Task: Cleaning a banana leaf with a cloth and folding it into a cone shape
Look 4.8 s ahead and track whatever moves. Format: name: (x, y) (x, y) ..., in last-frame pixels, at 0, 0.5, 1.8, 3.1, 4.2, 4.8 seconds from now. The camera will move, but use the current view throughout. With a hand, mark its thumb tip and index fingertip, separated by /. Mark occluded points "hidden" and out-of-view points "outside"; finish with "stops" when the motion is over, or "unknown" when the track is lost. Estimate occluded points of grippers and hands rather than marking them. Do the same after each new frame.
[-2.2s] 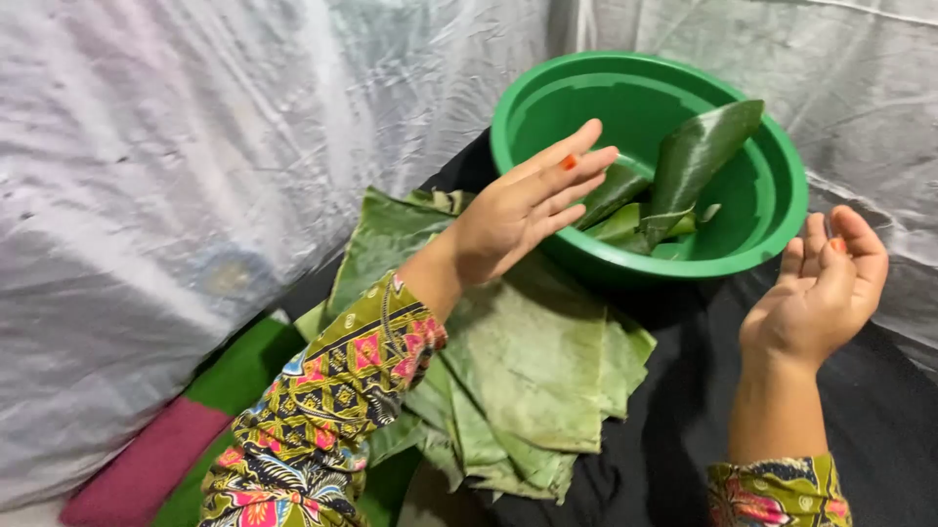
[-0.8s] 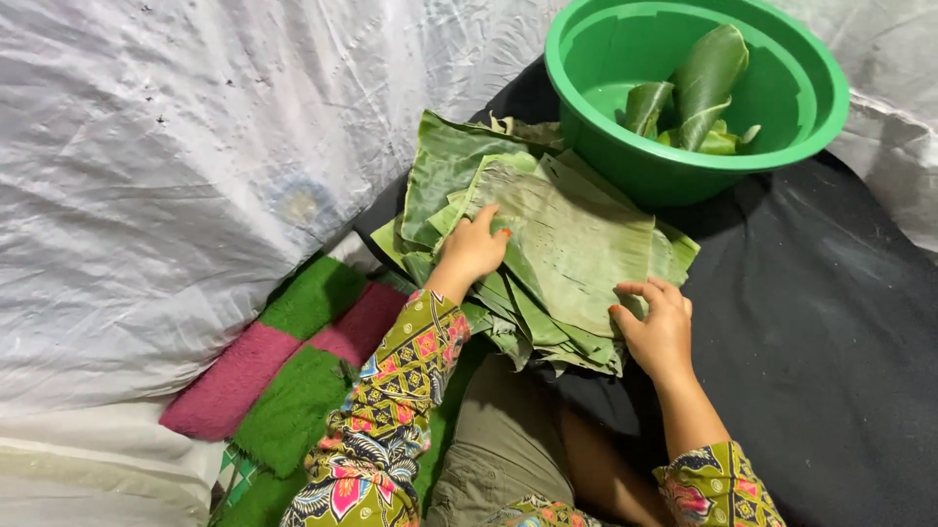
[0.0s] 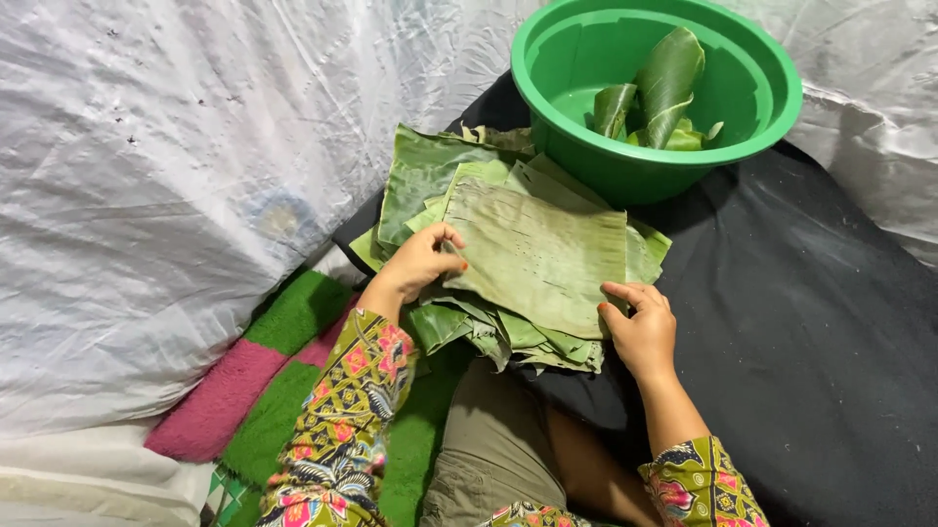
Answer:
rectangular banana leaf sheet: (533, 255) (552, 253) (804, 360) (820, 385) (830, 389) (830, 389)
left hand: (468, 268)/(463, 247) (463, 270)/(460, 223) (678, 338)/(693, 284) (712, 377)/(719, 343) (717, 388)/(728, 349) (712, 381)/(723, 345)
right hand: (601, 309)/(605, 288) (628, 305)/(634, 282) (896, 464)/(916, 440) (918, 481)/(910, 458) outside (882, 419)/(936, 402)

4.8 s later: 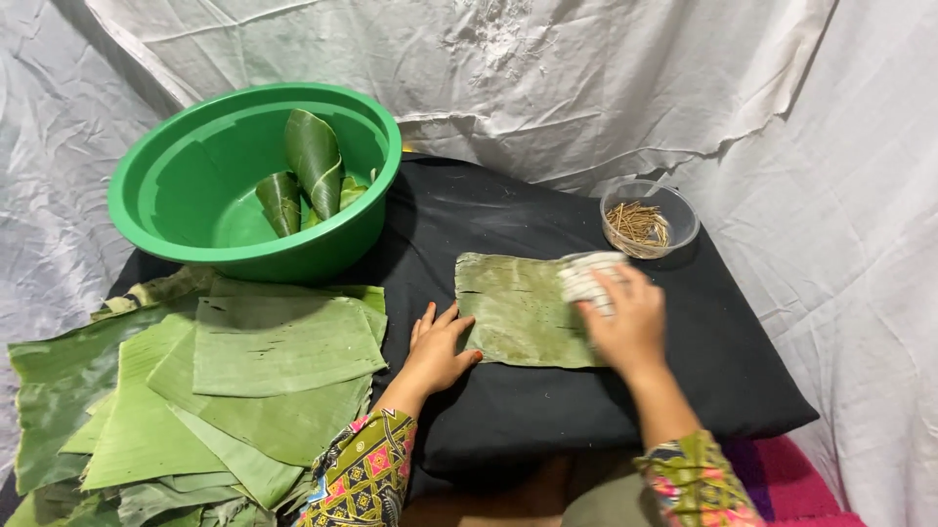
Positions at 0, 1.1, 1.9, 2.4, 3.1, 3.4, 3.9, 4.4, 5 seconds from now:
white checkered cloth: (601, 290) (588, 308) (532, 302) (556, 292) (561, 287) (520, 291) (532, 302) (575, 304) (509, 311)
right hand: (578, 308)/(591, 277) (568, 329)/(572, 294) (505, 322)/(512, 287) (533, 310)/(540, 277) (535, 296)/(547, 266) (492, 309)/(504, 276) (512, 329)/(515, 290) (551, 322)/(561, 287) (485, 334)/(493, 298)

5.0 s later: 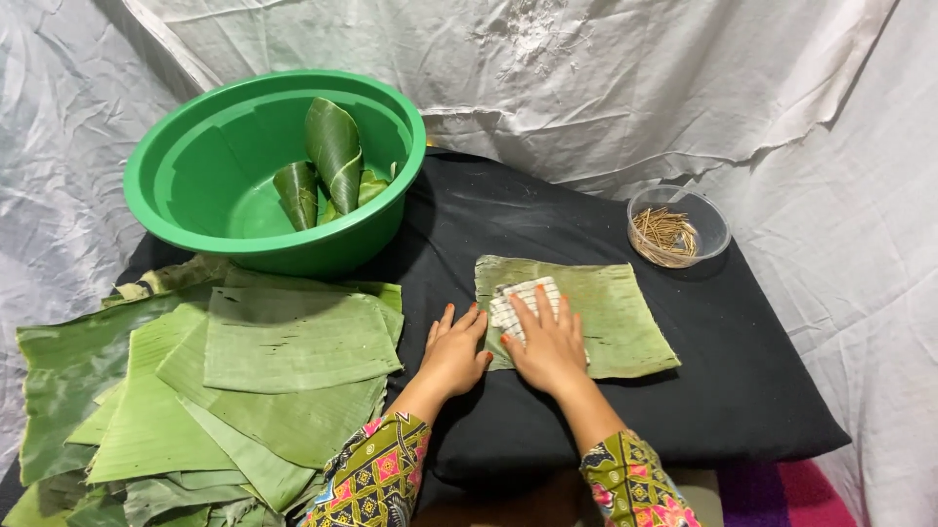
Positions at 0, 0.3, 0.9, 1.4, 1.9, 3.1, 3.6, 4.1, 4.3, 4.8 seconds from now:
white checkered cloth: (533, 315) (532, 316) (606, 317) (562, 312) (531, 309) (537, 300) (543, 306) (595, 308) (585, 306) (531, 308)
right hand: (507, 337)/(516, 299) (508, 343)/(513, 303) (577, 334)/(591, 299) (529, 330)/(545, 293) (511, 336)/(514, 297) (507, 315)/(520, 280) (522, 330)/(527, 291) (568, 326)/(580, 291) (555, 323)/(570, 286) (505, 332)/(513, 294)

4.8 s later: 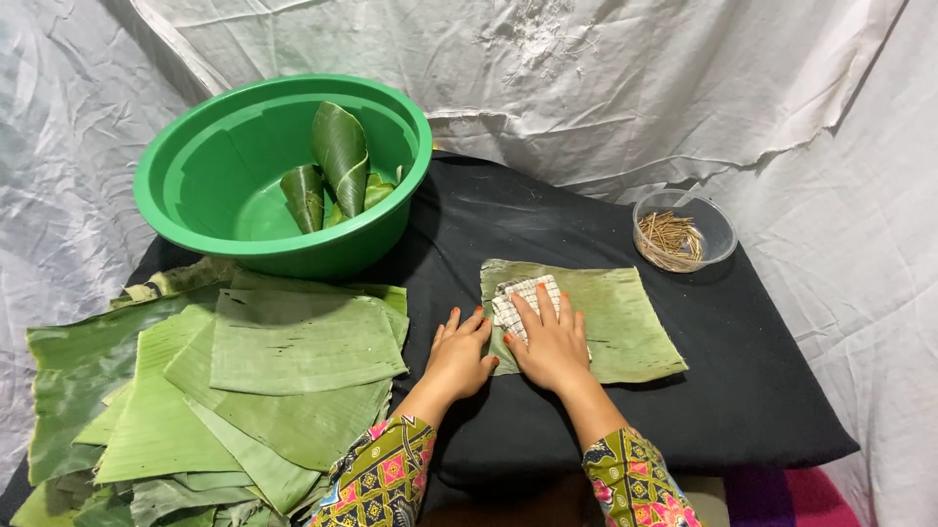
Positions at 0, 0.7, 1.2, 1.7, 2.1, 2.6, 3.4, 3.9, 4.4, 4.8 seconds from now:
white checkered cloth: (535, 312) (577, 322) (606, 315) (563, 308) (530, 316) (591, 325) (730, 339) (744, 351) (751, 363) (751, 363)
left hand: (492, 361)/(485, 324) (493, 360)/(485, 322) (494, 360)/(486, 322) (493, 360)/(485, 322) (492, 361)/(484, 323) (492, 361)/(484, 323) (492, 365)/(485, 320) (500, 397)/(507, 337) stops
right hand: (509, 336)/(517, 297) (557, 349)/(559, 307) (578, 331)/(591, 294) (533, 325)/(548, 290) (511, 344)/(508, 306) (577, 353)/(570, 317) (710, 357)/(706, 319) (712, 364)/(721, 328) (687, 384)/(696, 336) (675, 383)/(668, 360)

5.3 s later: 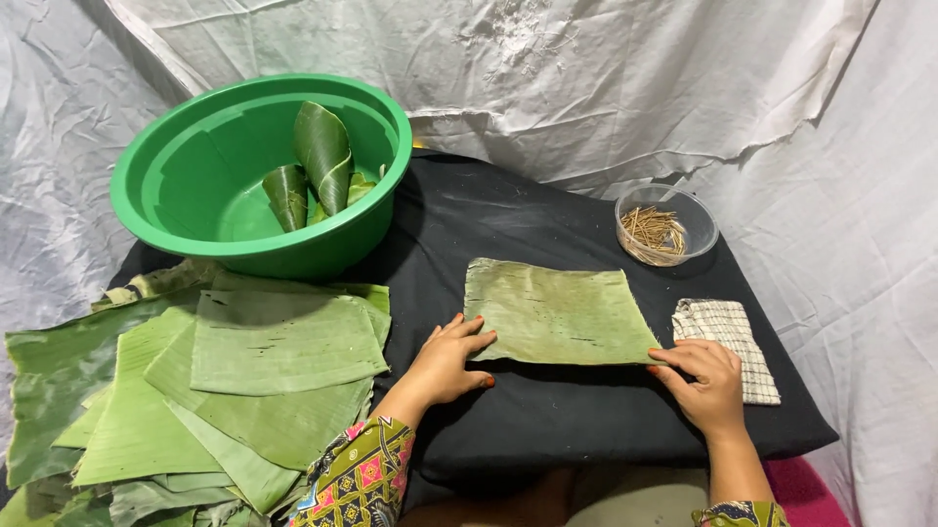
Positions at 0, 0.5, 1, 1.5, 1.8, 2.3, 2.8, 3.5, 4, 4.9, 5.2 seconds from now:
rectangular banana leaf sheet: (557, 313) (559, 312) (564, 323) (580, 354) (563, 331) (552, 315) (550, 323) (548, 314) stops
white checkered cloth: (727, 350) (727, 350) (727, 350) (727, 350) (727, 350) (727, 350) (727, 350) (727, 350) (727, 350) (712, 329) (721, 320)
left hand: (487, 383)/(494, 334) (487, 348)/(495, 330) (478, 337)/(482, 323) (466, 335)/(463, 317) (468, 336)/(452, 277) (463, 331)/(461, 284) (467, 343)/(459, 292) (467, 348)/(463, 305) (464, 348)/(466, 308) stops
right hand: (652, 371)/(655, 355) (670, 358)/(666, 340) (682, 354)/(684, 339) (706, 341)/(708, 336) (681, 302)/(681, 298) (639, 262)/(639, 257) (617, 292)/(628, 263) (612, 286)/(608, 272) (586, 301)/(591, 274) (696, 344)/(706, 311) (710, 339)/(719, 306)

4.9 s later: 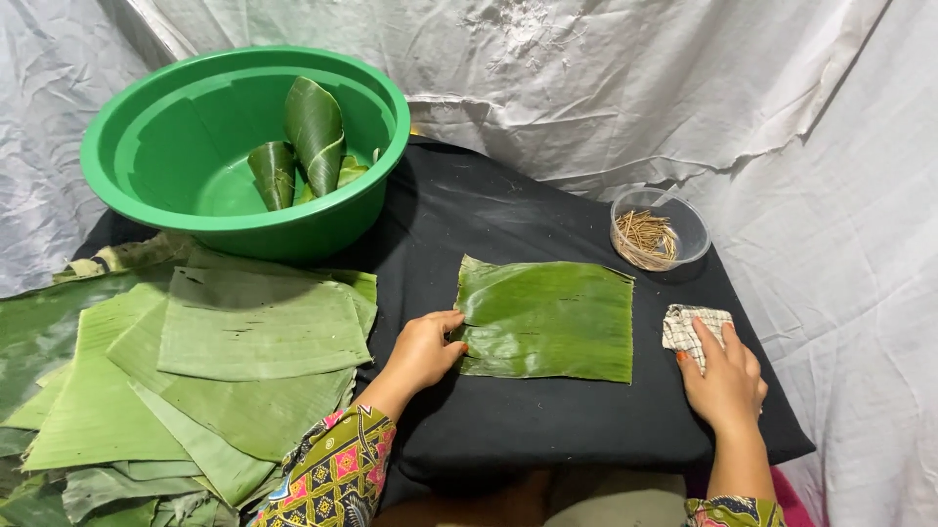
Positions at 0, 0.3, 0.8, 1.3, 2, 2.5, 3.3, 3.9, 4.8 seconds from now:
white checkered cloth: (706, 343) (718, 335) (582, 322) (552, 317) (570, 310) (573, 301) (547, 281) (575, 280) (556, 289)
right hand: (685, 356)/(697, 325) (700, 352)/(711, 321) (561, 341)/(571, 310) (537, 337)/(546, 303) (561, 332)/(569, 299) (559, 317)/(570, 287) (538, 303)/(546, 269) (562, 298)/(573, 267) (546, 310)/(555, 276)

